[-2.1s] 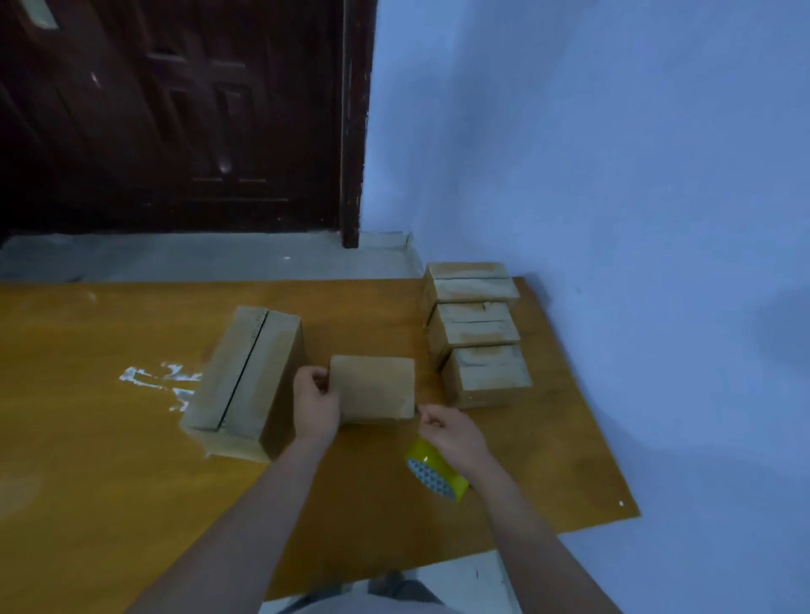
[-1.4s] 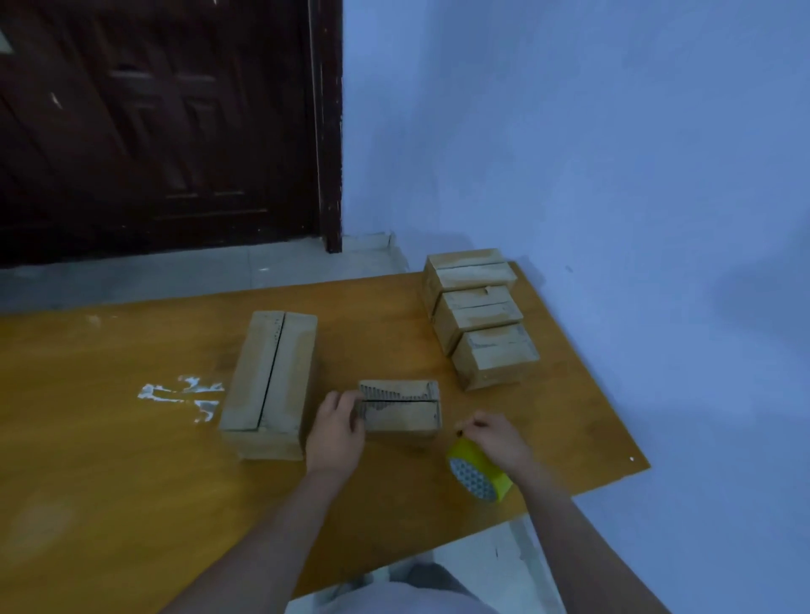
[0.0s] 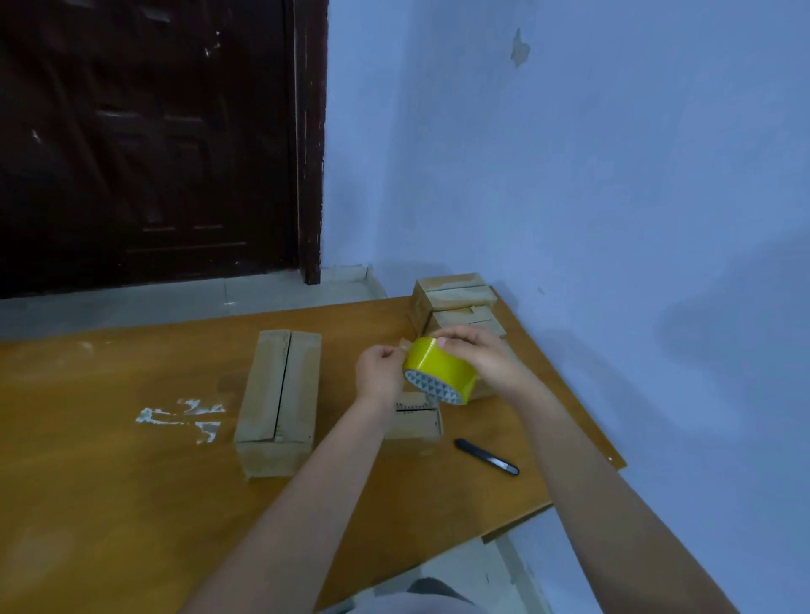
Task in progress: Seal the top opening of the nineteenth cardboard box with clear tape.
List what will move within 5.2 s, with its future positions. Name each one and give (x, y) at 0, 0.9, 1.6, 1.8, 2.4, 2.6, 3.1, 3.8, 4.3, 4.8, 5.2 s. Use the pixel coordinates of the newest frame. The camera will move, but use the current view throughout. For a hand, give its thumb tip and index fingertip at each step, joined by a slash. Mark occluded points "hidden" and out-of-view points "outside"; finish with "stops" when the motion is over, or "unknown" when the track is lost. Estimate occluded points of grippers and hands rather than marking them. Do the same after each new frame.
small cardboard box: (415, 419) (415, 419) (405, 413) (404, 413) (405, 415) (405, 414) (407, 413) (399, 420) (392, 423) (380, 419) (369, 407)
yellowish roll of clear tape: (439, 371) (478, 407) (471, 409) (470, 412) (476, 416) (473, 420) (460, 424) (462, 428) (454, 431) (433, 449) (431, 458)
large cardboard box: (280, 400) (280, 400) (280, 400) (280, 400) (280, 400) (280, 400) (280, 400) (280, 400) (280, 400) (260, 392) (258, 395)
left hand: (402, 346)/(410, 358) (360, 386)/(369, 392) (348, 402)/(347, 400) (346, 402)/(350, 400) (353, 395)/(354, 395) (350, 394)/(354, 394) (347, 395)/(359, 395) (349, 410)/(351, 421) (351, 415)/(350, 419) (339, 390)/(327, 393) (405, 429)/(388, 427)
right hand: (435, 340)/(426, 339) (464, 388)/(488, 397) (448, 395)/(461, 398) (442, 396)/(450, 391) (446, 400)/(454, 399) (443, 404)/(454, 408) (438, 406)/(445, 400) (438, 407)/(445, 403) (434, 410)/(442, 409) (413, 424)/(429, 444) (420, 440)/(422, 453)

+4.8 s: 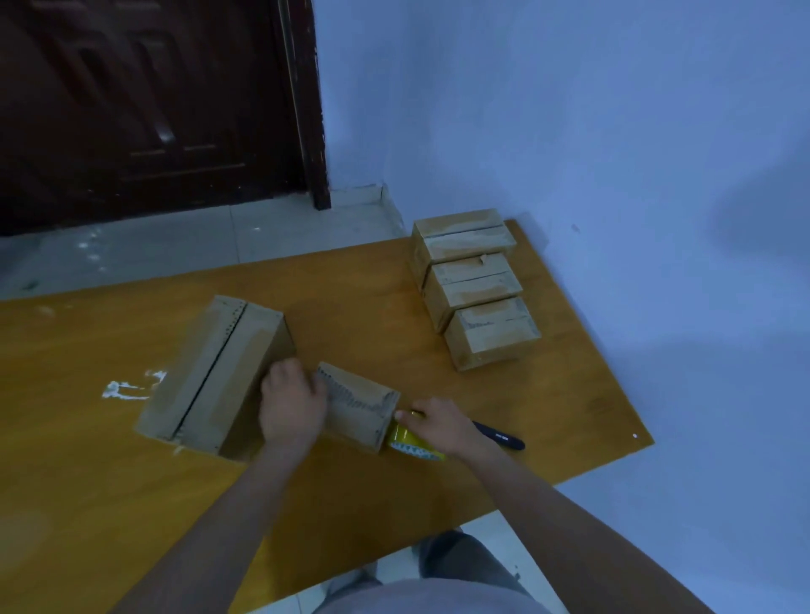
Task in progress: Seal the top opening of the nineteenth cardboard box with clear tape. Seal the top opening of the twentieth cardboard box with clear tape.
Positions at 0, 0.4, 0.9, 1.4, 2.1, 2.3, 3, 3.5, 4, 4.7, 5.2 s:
small cardboard box: (356, 406) (344, 391) (350, 383) (361, 374) (359, 374) (359, 372) (359, 373) (357, 372) (355, 374) (358, 436) (355, 435)
yellowish roll of clear tape: (418, 441) (416, 448) (426, 475) (429, 472) (428, 473) (427, 470) (431, 470) (423, 473) (433, 477) (460, 439) (459, 437)
black utility knife: (494, 436) (494, 436) (494, 436) (483, 427) (433, 422) (433, 420) (471, 415) stops
left hand: (308, 372)/(298, 372) (385, 418)/(369, 409) (385, 428)/(375, 397) (420, 432)/(385, 373) (419, 437)/(382, 374) (420, 429)/(382, 372) (423, 437)/(381, 373) (395, 402)/(385, 397) (389, 425)/(381, 391) (414, 405)/(389, 390) (413, 403)/(392, 387)
right hand: (395, 411)/(413, 432) (402, 430)/(407, 439) (408, 428)/(422, 463) (479, 430)/(485, 414) (431, 421)/(422, 404) (432, 420)/(426, 404) (417, 415)/(414, 415) (407, 435)/(405, 442) (432, 437)/(425, 441) (462, 403)/(456, 403) (463, 400)/(457, 397)

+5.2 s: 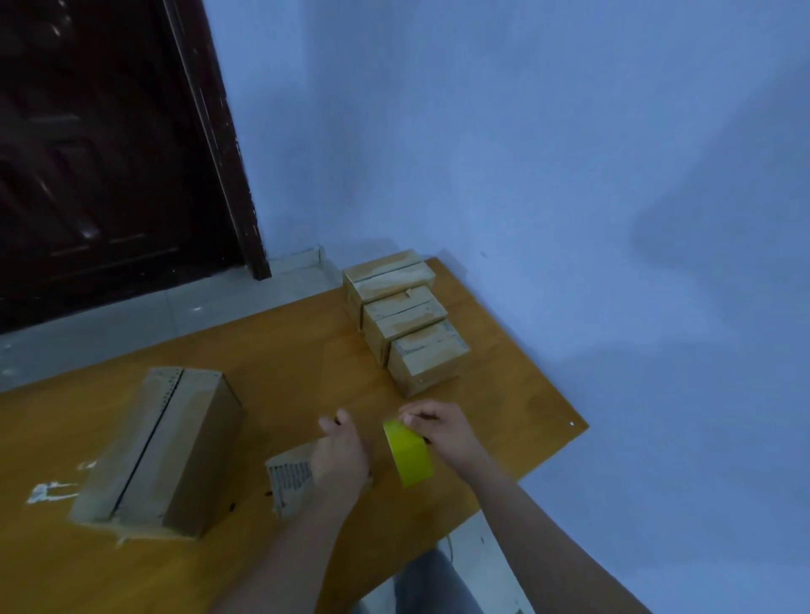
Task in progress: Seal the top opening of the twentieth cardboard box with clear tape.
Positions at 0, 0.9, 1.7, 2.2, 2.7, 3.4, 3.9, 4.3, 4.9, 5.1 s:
small cardboard box: (310, 476) (323, 474) (323, 474) (323, 474) (323, 474) (327, 471) (323, 454) (302, 446) stops
yellowish roll of clear tape: (408, 452) (386, 398) (400, 498) (393, 508) (388, 512) (385, 513) (377, 487) (366, 486) (367, 492) (368, 493)
left hand: (363, 433)/(341, 422) (344, 384)/(352, 395) (350, 382)/(341, 408) (350, 405)/(341, 426) (344, 407)/(340, 426) (346, 428)/(342, 441) (337, 370)/(340, 369) (346, 435)/(342, 412) (355, 437)/(344, 428) (363, 457)/(340, 410)
right hand: (404, 416)/(399, 415) (400, 385)/(388, 398) (385, 460)/(408, 491) (382, 486)/(394, 509) (376, 494)/(385, 513) (365, 483)/(375, 484) (369, 461)/(368, 474) (353, 464)/(351, 475) (361, 472)/(360, 492) (365, 465)/(354, 479)

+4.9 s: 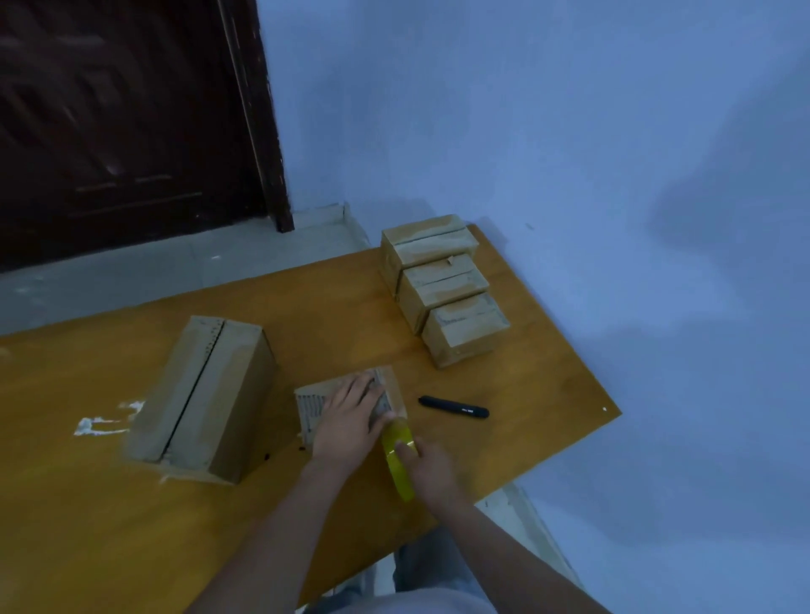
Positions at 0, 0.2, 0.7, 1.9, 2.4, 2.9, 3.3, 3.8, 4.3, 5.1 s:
yellowish roll of clear tape: (402, 458) (404, 460) (410, 459) (406, 460) (406, 459) (397, 465) (414, 478) (433, 470) (433, 468) (424, 449)
left hand: (396, 405)/(379, 393) (405, 426)/(378, 376) (407, 429)/(378, 372) (408, 433)/(378, 374) (408, 433)/(379, 374) (398, 414)/(380, 377) (385, 435)/(374, 393) (388, 405)/(375, 371) (382, 375)/(371, 366) (397, 369)/(383, 380)
right hand: (397, 438)/(395, 458) (402, 433)/(390, 444) (452, 407)/(455, 399) (454, 412)/(454, 408) (405, 430)/(396, 422) (401, 432)/(400, 431) (421, 445)/(418, 444) (436, 439)/(434, 441) (433, 437)/(433, 438) (426, 418)/(426, 420)

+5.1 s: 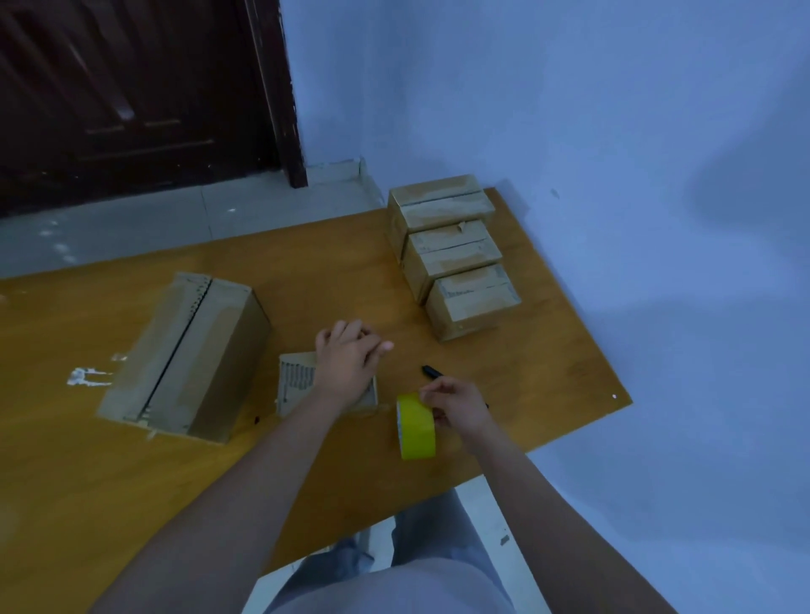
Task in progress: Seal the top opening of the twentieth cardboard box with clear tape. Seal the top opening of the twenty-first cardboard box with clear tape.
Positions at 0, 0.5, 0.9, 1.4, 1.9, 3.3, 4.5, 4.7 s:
small cardboard box: (324, 384) (324, 380) (323, 377) (334, 359) (344, 378) (337, 382) stops
yellowish roll of clear tape: (415, 427) (416, 427) (415, 429) (421, 420) (424, 414) (418, 380) (403, 430) (395, 438)
left hand: (392, 341)/(378, 351) (376, 410)/(370, 393) (367, 387)/(375, 359) (338, 390)/(350, 386) (338, 408)/(359, 354) (389, 291)/(380, 307) (382, 324)/(373, 333) (373, 332)/(365, 340)
right hand: (419, 394)/(419, 397) (424, 395)/(422, 397) (422, 397)/(420, 400) (426, 390)/(424, 390) (427, 382)/(425, 385) (396, 345)/(414, 375) (395, 390)/(403, 414) (387, 396)/(393, 420)

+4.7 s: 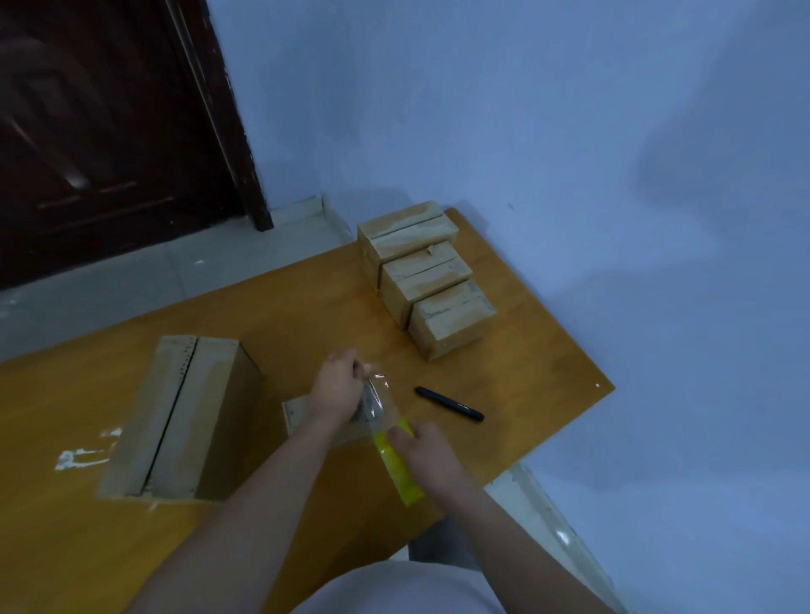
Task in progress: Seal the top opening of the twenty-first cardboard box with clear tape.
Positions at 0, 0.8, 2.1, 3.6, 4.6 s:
black utility knife: (449, 404) (449, 404) (449, 404) (449, 404) (408, 435)
left hand: (363, 363)/(356, 372) (364, 357)/(359, 366) (358, 376)/(353, 380) (376, 431)/(354, 394) (385, 430)/(352, 382)
right hand: (387, 424)/(396, 446) (389, 436)/(403, 454) (382, 429)/(386, 442) (381, 428)/(380, 453) (420, 437)/(419, 430)

